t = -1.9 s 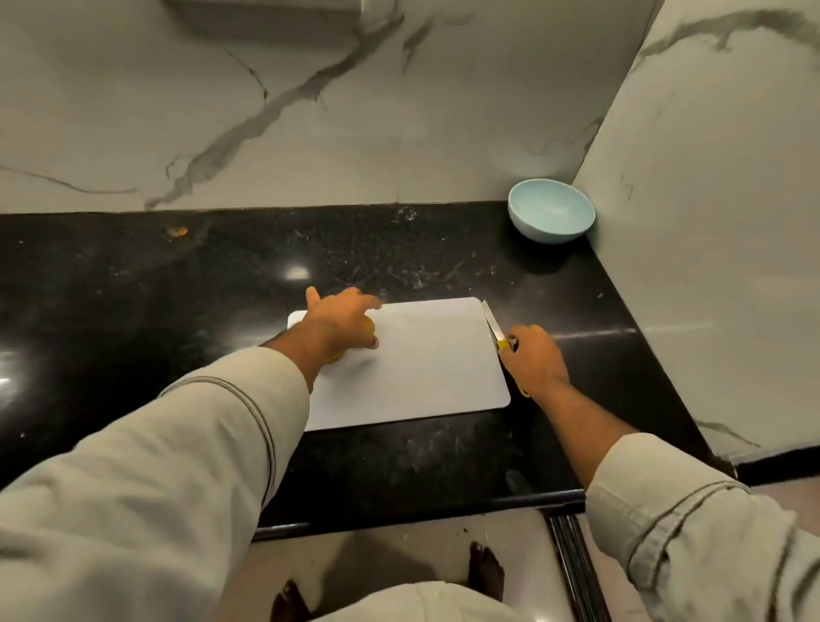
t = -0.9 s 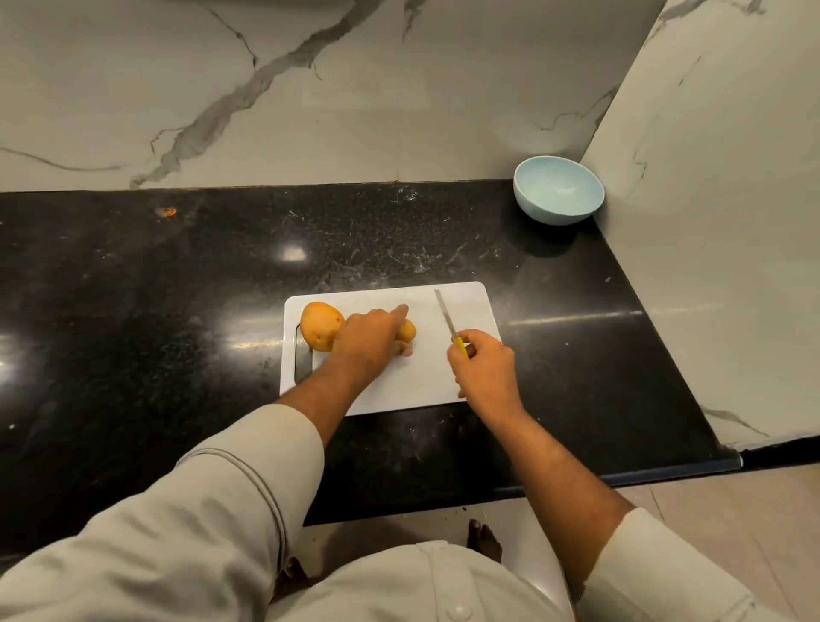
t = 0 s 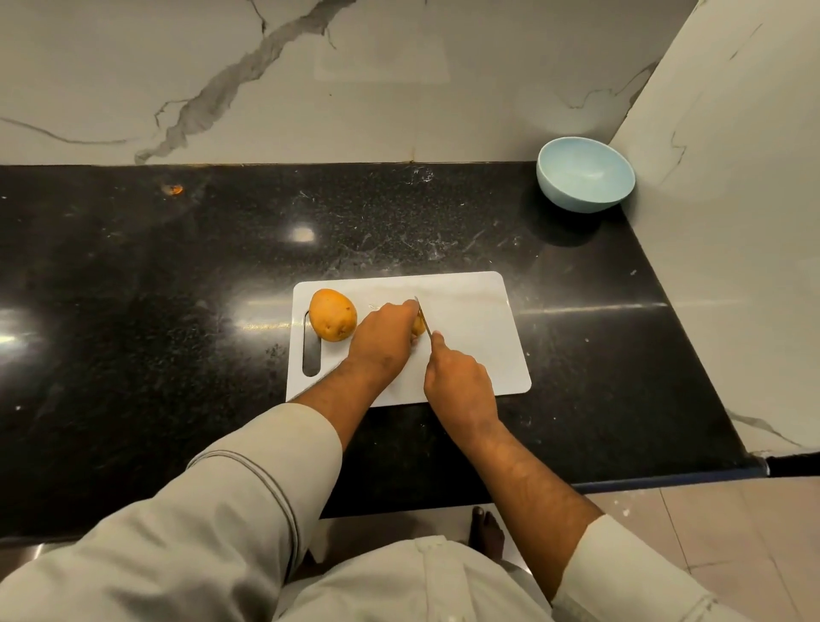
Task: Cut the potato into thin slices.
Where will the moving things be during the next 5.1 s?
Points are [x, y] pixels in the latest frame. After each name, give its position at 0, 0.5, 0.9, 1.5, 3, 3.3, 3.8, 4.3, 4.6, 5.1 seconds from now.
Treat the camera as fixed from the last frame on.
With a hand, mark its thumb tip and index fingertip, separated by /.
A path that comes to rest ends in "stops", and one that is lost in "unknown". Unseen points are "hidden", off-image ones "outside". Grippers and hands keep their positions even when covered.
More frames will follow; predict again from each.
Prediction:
yellow-handled knife: [429, 333] [426, 324] [427, 332] [429, 340] [426, 329] [424, 326] [420, 324] [423, 337] [433, 351] [434, 335]
right hand: [428, 352]/[437, 322] [431, 342]/[435, 313] [428, 349]/[431, 327] [428, 363]/[435, 332] [424, 340]/[425, 336] [425, 337]/[425, 339] [423, 336]/[422, 342] [426, 346]/[426, 352] [440, 366]/[443, 368] [436, 347]/[439, 350]

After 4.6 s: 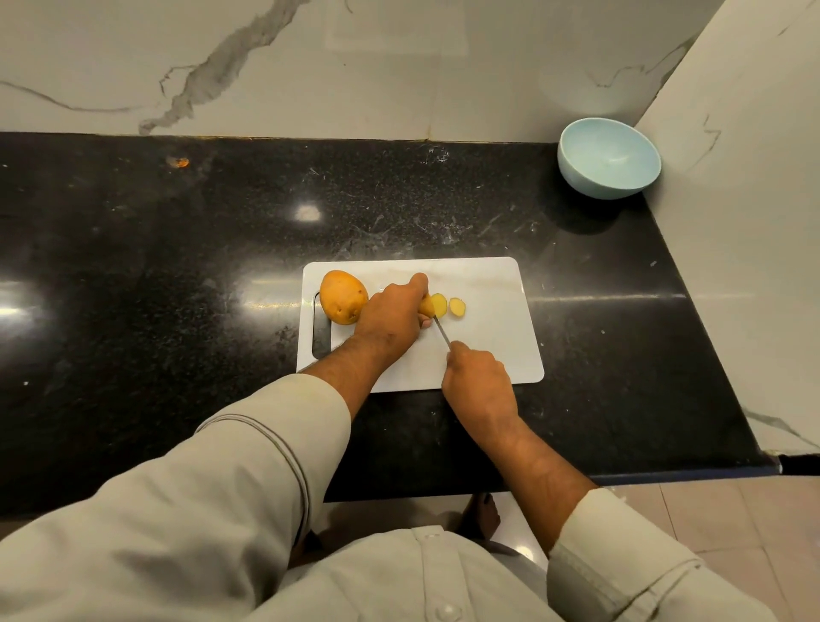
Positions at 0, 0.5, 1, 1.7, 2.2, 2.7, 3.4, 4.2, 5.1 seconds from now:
yellow-handled knife: [446, 339] [447, 322] [441, 320] [433, 309] [436, 326] [443, 343] [434, 318] [429, 310] [433, 324]
right hand: [452, 355]/[454, 356] [449, 335]/[452, 338] [437, 332]/[442, 324] [439, 325]/[436, 328] [441, 339]/[440, 342] [446, 359]/[449, 359] [435, 328]/[436, 324] [435, 323]/[433, 322] [438, 336]/[437, 337]

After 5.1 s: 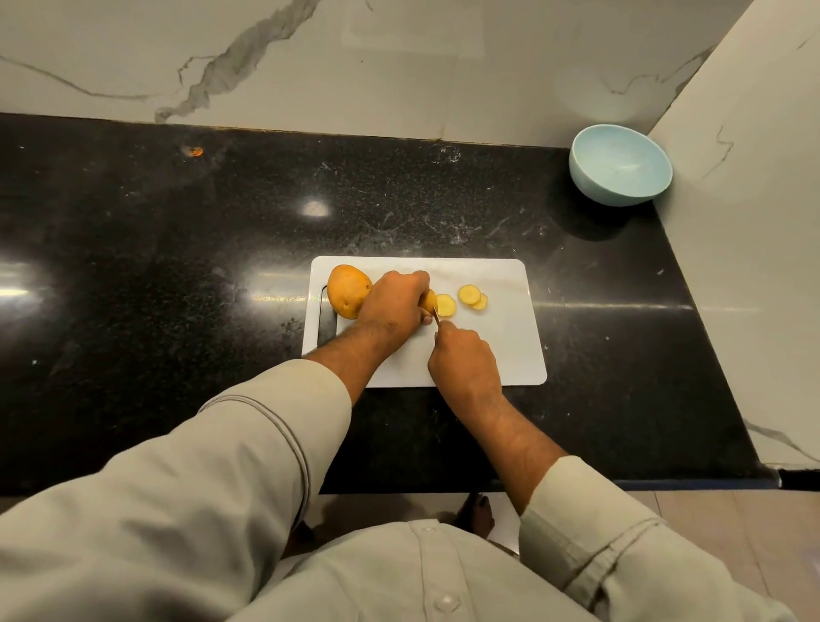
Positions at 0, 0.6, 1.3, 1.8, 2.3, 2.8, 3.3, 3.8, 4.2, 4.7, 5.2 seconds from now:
yellow-handled knife: [438, 322] [446, 337] [463, 324] [438, 319] [432, 306] [430, 309] [434, 324] [451, 323] [436, 317] [434, 315] [428, 304]
right hand: [443, 335]/[441, 336] [449, 354]/[451, 347] [465, 336]/[467, 339] [437, 334]/[439, 326] [436, 325]/[433, 323] [435, 323]/[432, 325] [436, 339]/[436, 343] [454, 335]/[455, 337] [435, 328]/[438, 325] [433, 327]/[436, 323] [436, 322]/[432, 322]

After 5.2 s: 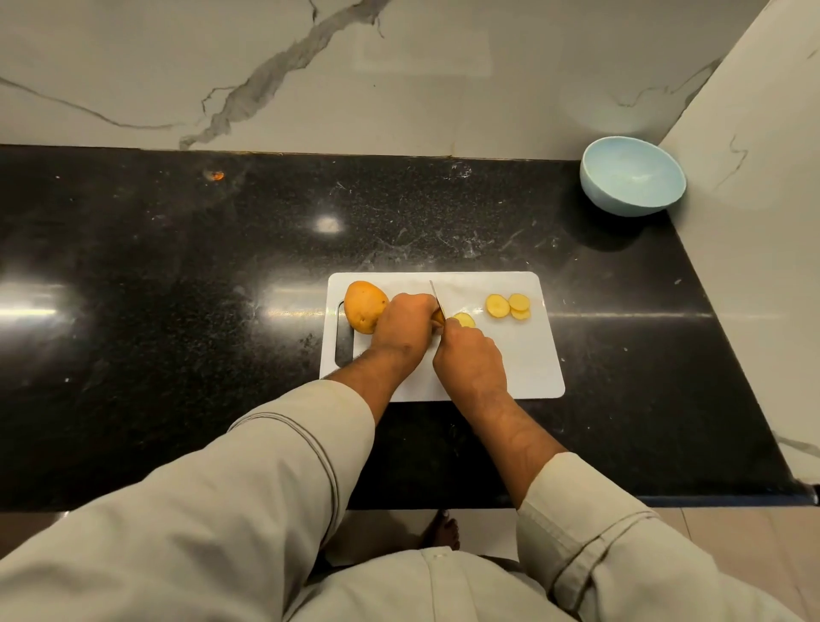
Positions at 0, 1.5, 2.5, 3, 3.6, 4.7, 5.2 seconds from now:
yellow-handled knife: [443, 318] [480, 348] [444, 330] [442, 324] [436, 319] [461, 357] [456, 335]
right hand: [451, 336]/[447, 336] [488, 362]/[488, 369] [448, 341]/[447, 341] [445, 338]/[445, 339] [444, 333]/[440, 334] [460, 376]/[464, 369] [460, 342]/[460, 351]

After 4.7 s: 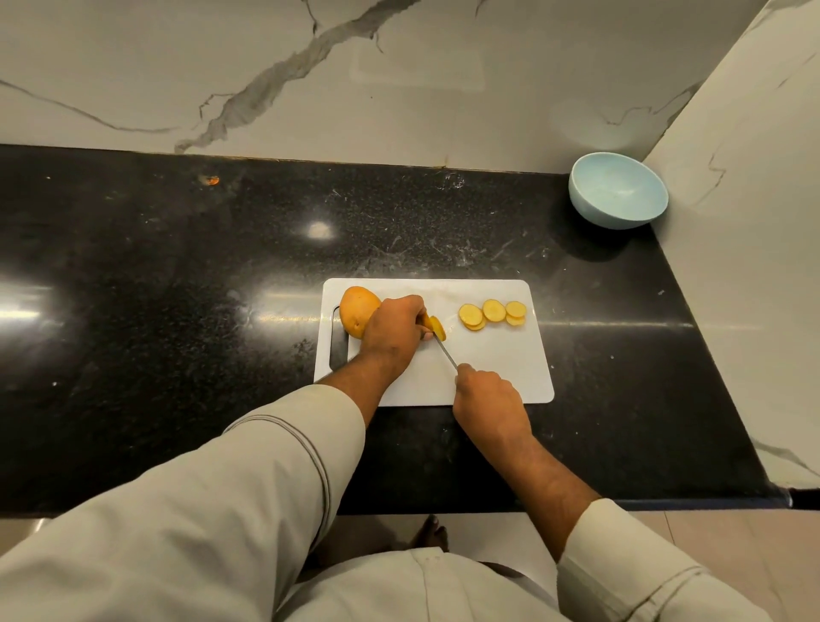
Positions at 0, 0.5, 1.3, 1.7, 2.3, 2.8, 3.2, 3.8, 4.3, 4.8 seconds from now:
yellow-handled knife: [454, 363] [449, 342] [432, 331] [430, 326] [431, 332] [437, 351] [449, 355] [444, 333] [453, 336] [454, 338]
right hand: [452, 382]/[456, 376] [453, 349]/[453, 358] [440, 347]/[438, 346] [439, 342]/[436, 343] [439, 345]/[437, 345] [442, 364]/[444, 364] [455, 367]/[458, 368] [449, 345]/[449, 347] [455, 343]/[457, 350] [456, 344]/[457, 354]

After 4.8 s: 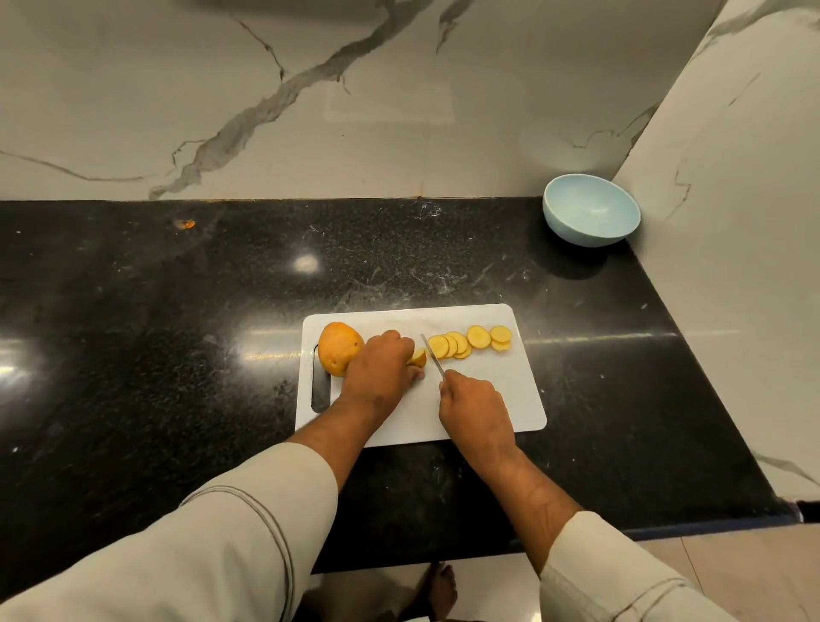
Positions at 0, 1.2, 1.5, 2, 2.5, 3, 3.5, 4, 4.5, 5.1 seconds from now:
yellow-handled knife: [439, 368] [428, 368] [429, 371] [426, 367] [427, 371] [445, 391] [425, 369] [426, 370] [418, 362] [415, 361]
right hand: [442, 375]/[444, 384] [432, 375]/[434, 384] [430, 378]/[432, 382] [430, 381]/[429, 378] [434, 381]/[433, 384] [453, 402]/[453, 404] [428, 379]/[430, 382] stops

